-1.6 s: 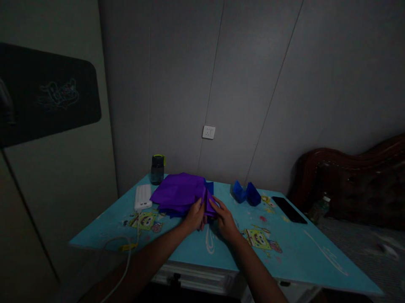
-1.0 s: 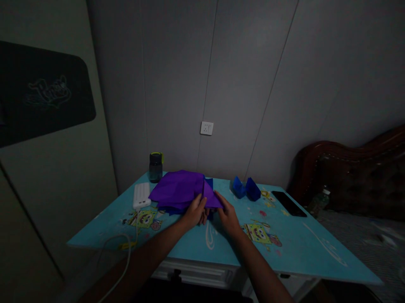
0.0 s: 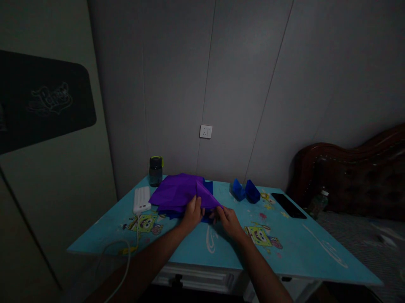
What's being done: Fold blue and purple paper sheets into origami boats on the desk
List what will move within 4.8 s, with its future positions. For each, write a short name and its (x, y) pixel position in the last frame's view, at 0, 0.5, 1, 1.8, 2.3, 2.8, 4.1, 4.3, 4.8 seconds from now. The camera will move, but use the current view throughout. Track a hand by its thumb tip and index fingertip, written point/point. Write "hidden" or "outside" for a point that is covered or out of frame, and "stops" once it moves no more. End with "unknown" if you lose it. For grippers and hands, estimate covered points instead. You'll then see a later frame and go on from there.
purple origami boat: (206, 200) (207, 201) (210, 206) (208, 205) (210, 204) (212, 204) (209, 210) (214, 214) (212, 220)
left hand: (201, 196)/(203, 204) (203, 199)/(204, 207) (208, 203)/(205, 201) (212, 213)/(209, 192) (208, 211)/(207, 192) (207, 204)/(210, 194) (206, 209)/(209, 206) (210, 217)/(214, 211) (216, 218)/(212, 219)
right hand: (217, 208)/(211, 216) (216, 209)/(213, 220) (215, 209)/(211, 206) (212, 215)/(209, 201) (214, 214)/(212, 199) (222, 210)/(218, 198) (217, 213)/(213, 205) (216, 215)/(213, 211) (215, 213)/(217, 220)

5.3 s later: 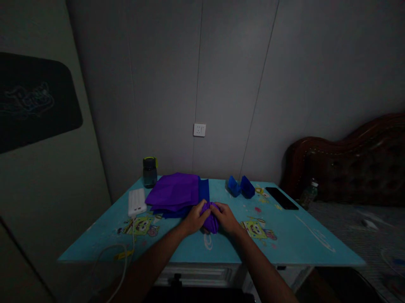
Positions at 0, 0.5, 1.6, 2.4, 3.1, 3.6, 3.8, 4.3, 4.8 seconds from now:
purple origami boat: (211, 218) (211, 218) (213, 209) (217, 207) (212, 213) (206, 205) (207, 207) stops
left hand: (210, 209)/(209, 211) (212, 211)/(209, 210) (205, 201)/(206, 202) (208, 211)/(207, 203) (209, 208)/(208, 207) (204, 200)/(201, 193) (205, 203)/(201, 197) (207, 205)/(208, 206) (206, 206)/(210, 211)
right hand: (211, 206)/(211, 214) (210, 207)/(211, 211) (222, 198)/(220, 201) (234, 195)/(230, 194) (224, 197)/(219, 195) (213, 201)/(210, 197) (211, 203)/(208, 203) (209, 205)/(208, 207) (209, 206)/(206, 203)

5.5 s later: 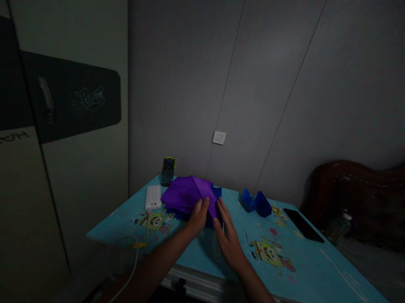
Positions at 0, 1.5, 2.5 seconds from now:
purple origami boat: (206, 198) (231, 213) (233, 211)
left hand: (209, 198)/(213, 201) (232, 222)/(231, 222) (230, 219)/(227, 229)
right hand: (214, 220)/(217, 202) (240, 205)/(235, 220) (233, 212)/(230, 221)

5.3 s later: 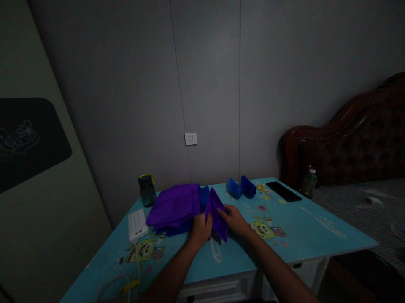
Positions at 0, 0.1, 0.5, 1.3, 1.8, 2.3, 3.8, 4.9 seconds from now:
purple origami boat: (216, 215) (215, 214) (215, 215) (218, 215) (217, 214) (218, 216) (214, 210) (221, 191)
right hand: (217, 209)/(214, 212) (217, 211)/(213, 212) (218, 212)/(214, 215) (228, 201)/(223, 201) (217, 215)/(221, 219) (219, 213)/(223, 221) (223, 243)/(217, 234) (226, 199)/(224, 201)

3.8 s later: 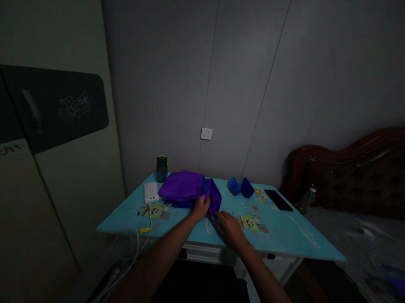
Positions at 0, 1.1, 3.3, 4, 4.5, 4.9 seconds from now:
purple origami boat: (214, 198) (221, 185) (216, 183) stops
left hand: (210, 198)/(212, 197) (216, 203)/(216, 211) (212, 199)/(215, 203) (209, 198)/(213, 204) unknown
right hand: (215, 223)/(212, 215) (225, 193)/(223, 194) (194, 191)/(193, 189) (195, 191)/(193, 185) (194, 183)/(191, 181) (195, 180)/(192, 179)

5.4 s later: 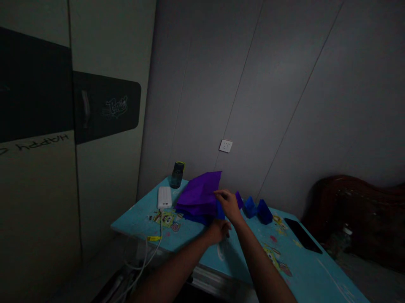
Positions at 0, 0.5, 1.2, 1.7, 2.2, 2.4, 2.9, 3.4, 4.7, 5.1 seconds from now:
creased purple paper sheet: (201, 192) (223, 212) (226, 218) (252, 230) (229, 210) (232, 208) (232, 210) (230, 210) (222, 225) (214, 229)
right hand: (217, 196)/(214, 195) (260, 242)/(257, 242) (249, 229)/(245, 228) (241, 228)/(237, 222) (245, 222)/(241, 206) (238, 221)/(242, 205) (259, 205)/(256, 196) (253, 219)/(253, 200) (239, 215)/(236, 213) (238, 228)/(229, 212)

